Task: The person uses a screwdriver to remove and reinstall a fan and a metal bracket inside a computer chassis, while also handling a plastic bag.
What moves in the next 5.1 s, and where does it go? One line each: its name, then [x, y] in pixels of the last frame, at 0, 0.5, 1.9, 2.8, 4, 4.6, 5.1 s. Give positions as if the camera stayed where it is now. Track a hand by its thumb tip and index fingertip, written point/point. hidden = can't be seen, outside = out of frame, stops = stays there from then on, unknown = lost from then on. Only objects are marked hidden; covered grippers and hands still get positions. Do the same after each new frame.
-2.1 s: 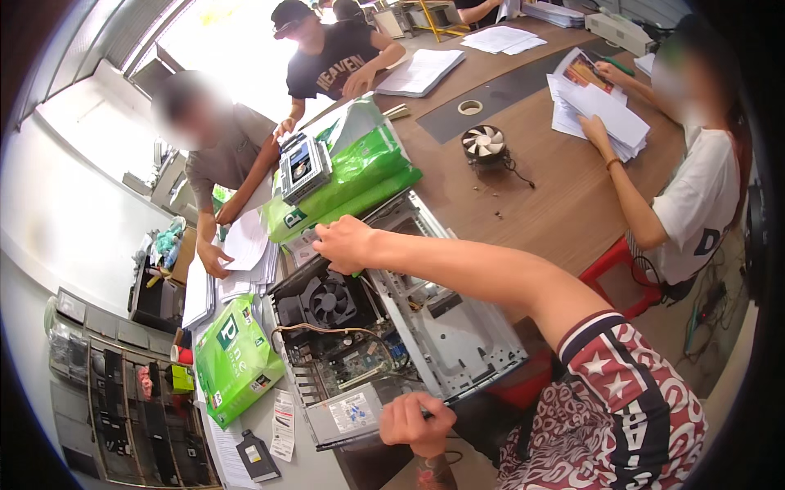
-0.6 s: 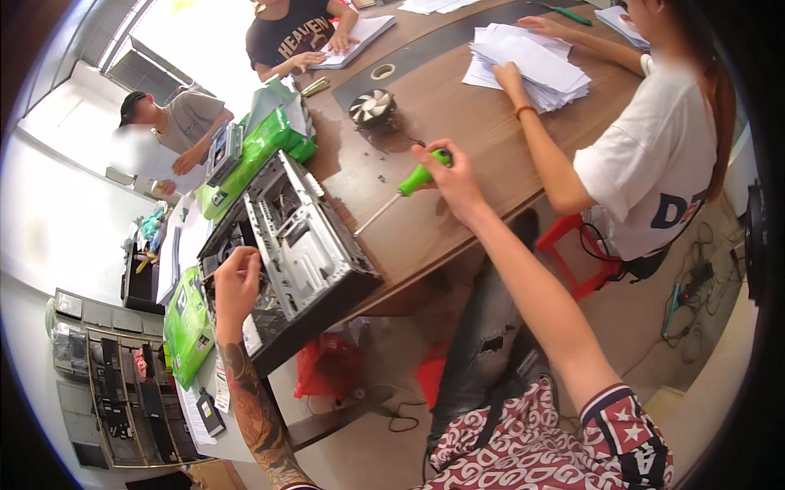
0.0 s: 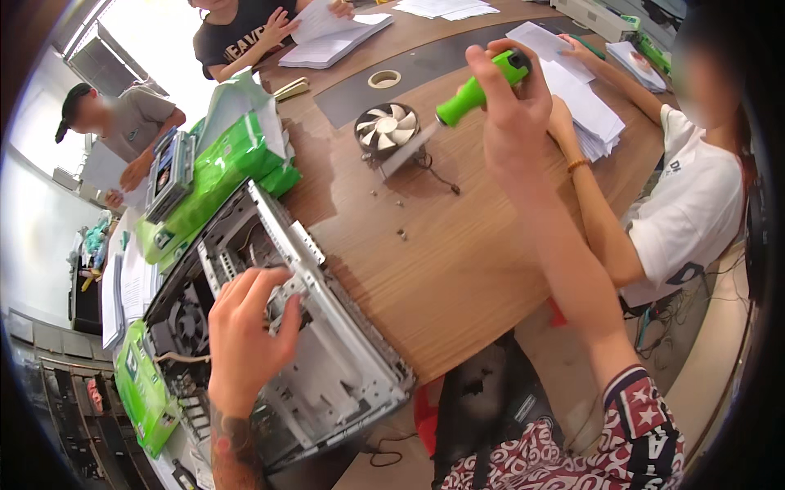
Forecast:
green-handled screwdriver: [456, 108] [438, 110] [495, 119] [375, 193] [380, 211] [387, 190] [383, 196]
left hand: [293, 296]/[288, 280] [296, 302]/[293, 296] [300, 310]/[298, 294] [275, 290]/[274, 282] [296, 306]/[295, 295] [296, 303]/[296, 292] [266, 301]/[268, 287]
right hand: [471, 55]/[491, 55] [439, 100]/[470, 80] [517, 71]/[532, 75] [391, 138]/[398, 141] [385, 155]/[400, 157] [405, 132]/[419, 135] [401, 140]/[414, 134]

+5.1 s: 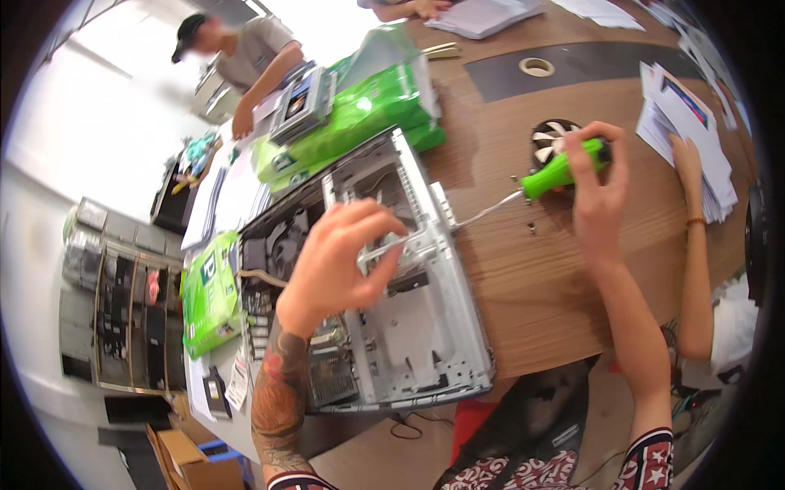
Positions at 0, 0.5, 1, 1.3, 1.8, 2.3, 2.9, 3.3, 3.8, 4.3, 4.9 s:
green-handled screwdriver: [537, 185] [443, 208] [274, 276] [279, 282] [280, 273] [282, 275] [282, 271] [278, 267] [281, 267] [278, 249] [273, 245]
left hand: [389, 249]/[396, 236] [288, 260]/[293, 258] [314, 279]/[315, 273] [324, 290]/[318, 286] [321, 294]/[310, 299] [313, 287]/[309, 283] [313, 292]/[314, 281] [316, 292]/[312, 276] [313, 291]/[309, 278] [321, 279]/[314, 263] [296, 256]/[281, 229]
right hand: [569, 137]/[579, 135] [454, 106]/[441, 46] [259, 259]/[260, 221] [273, 270]/[267, 236] [282, 277]/[265, 258] [281, 285]/[268, 255] [279, 276]/[267, 250] [274, 281]/[270, 242] [280, 283]/[267, 250] [284, 265]/[267, 220] [286, 250]/[278, 220]

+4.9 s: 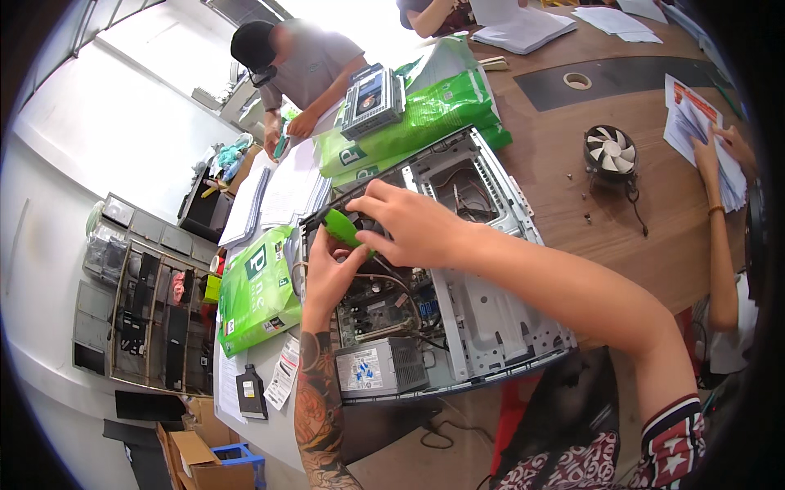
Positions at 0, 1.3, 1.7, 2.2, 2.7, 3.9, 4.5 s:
green-handled screwdriver: [347, 233] [369, 241] stops
left hand: [366, 247]/[348, 221] [593, 454]/[583, 462] [575, 436]/[558, 464] [553, 404]/[569, 423] [546, 412]/[559, 422] [546, 421]/[558, 441] [533, 410]/[556, 439]
right hand: [365, 236]/[357, 207] [571, 440]/[548, 448] [576, 410]/[561, 415] [545, 428]/[535, 442] [556, 398]/[546, 434] [517, 465]/[523, 465] outside/[482, 454]

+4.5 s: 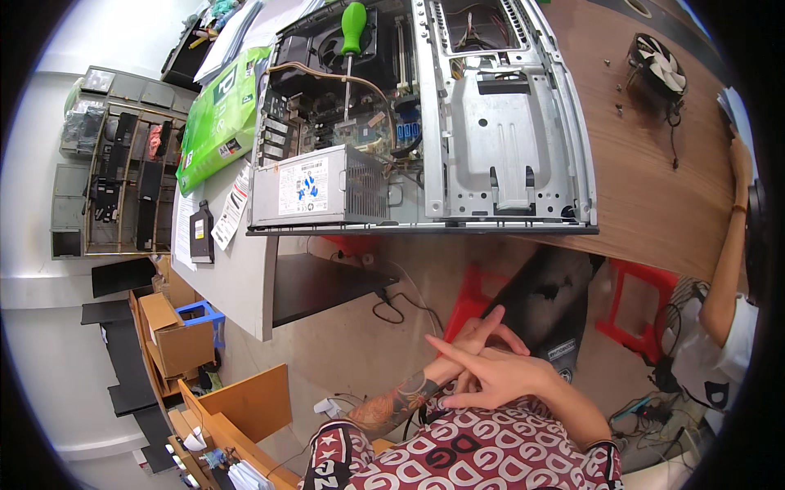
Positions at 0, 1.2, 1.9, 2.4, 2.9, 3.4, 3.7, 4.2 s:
left hand: [499, 307]/[513, 353] [505, 329]/[514, 306] [508, 335]/[508, 315] [513, 340]/[519, 322] [543, 338]/[543, 326] [528, 332]/[533, 319] [535, 362]/[556, 348] [551, 374]/[558, 365]
right hand: [445, 399]/[431, 343] [511, 302]/[502, 331] [556, 299]/[518, 327] [594, 300]/[541, 314] [607, 314]/[558, 327] [558, 342]/[547, 341] [522, 361]/[523, 336] [512, 355]/[510, 344]

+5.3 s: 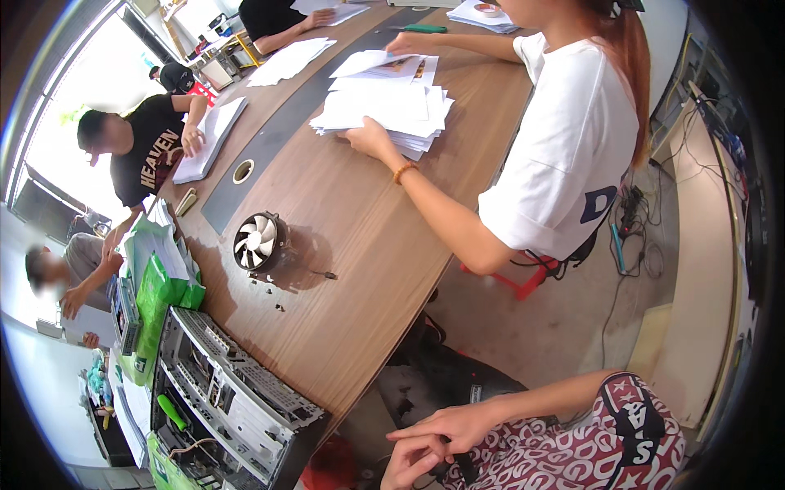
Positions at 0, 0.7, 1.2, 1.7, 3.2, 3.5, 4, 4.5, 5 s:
left hand: [439, 453]/[443, 460] [437, 437]/[447, 427] [404, 420]/[394, 396] [406, 379]/[390, 354] [375, 290]/[368, 271] [388, 285]/[379, 266] [393, 290]/[388, 272] [395, 293]/[388, 270] [406, 319]/[399, 303]
right hand: [442, 459]/[390, 436] [431, 442]/[395, 426] [511, 218]/[413, 192] [529, 241]/[411, 201] [464, 186]/[380, 163] [448, 183]/[377, 168] [461, 191]/[387, 179] [461, 189]/[382, 180] [501, 201]/[408, 169]

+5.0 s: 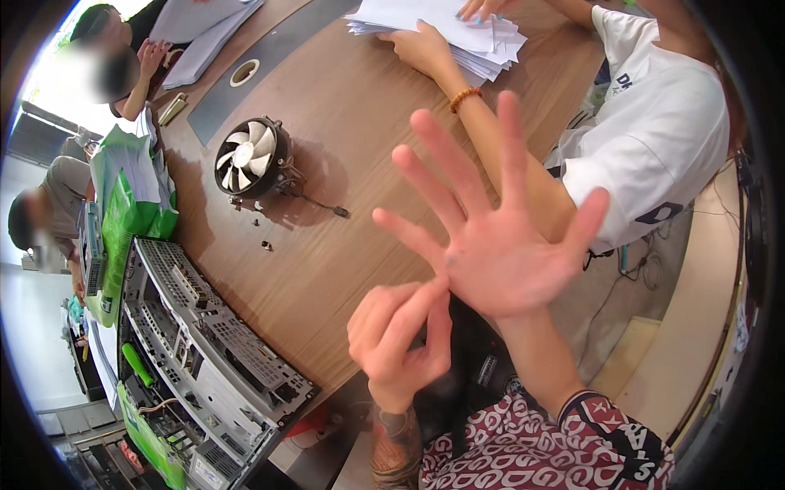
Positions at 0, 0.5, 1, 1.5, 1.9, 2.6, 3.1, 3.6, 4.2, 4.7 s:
left hand: [436, 288]/[438, 270] [448, 331]/[451, 322] [447, 351]/[457, 344] [448, 343]/[449, 338] [462, 346]/[466, 345] [457, 341]/[461, 310] [475, 360]/[432, 278] [481, 378]/[438, 282] [417, 314]/[413, 261] [407, 295]/[415, 277]
right hand: [604, 178]/[491, 95] [643, 247]/[569, 136] unknown

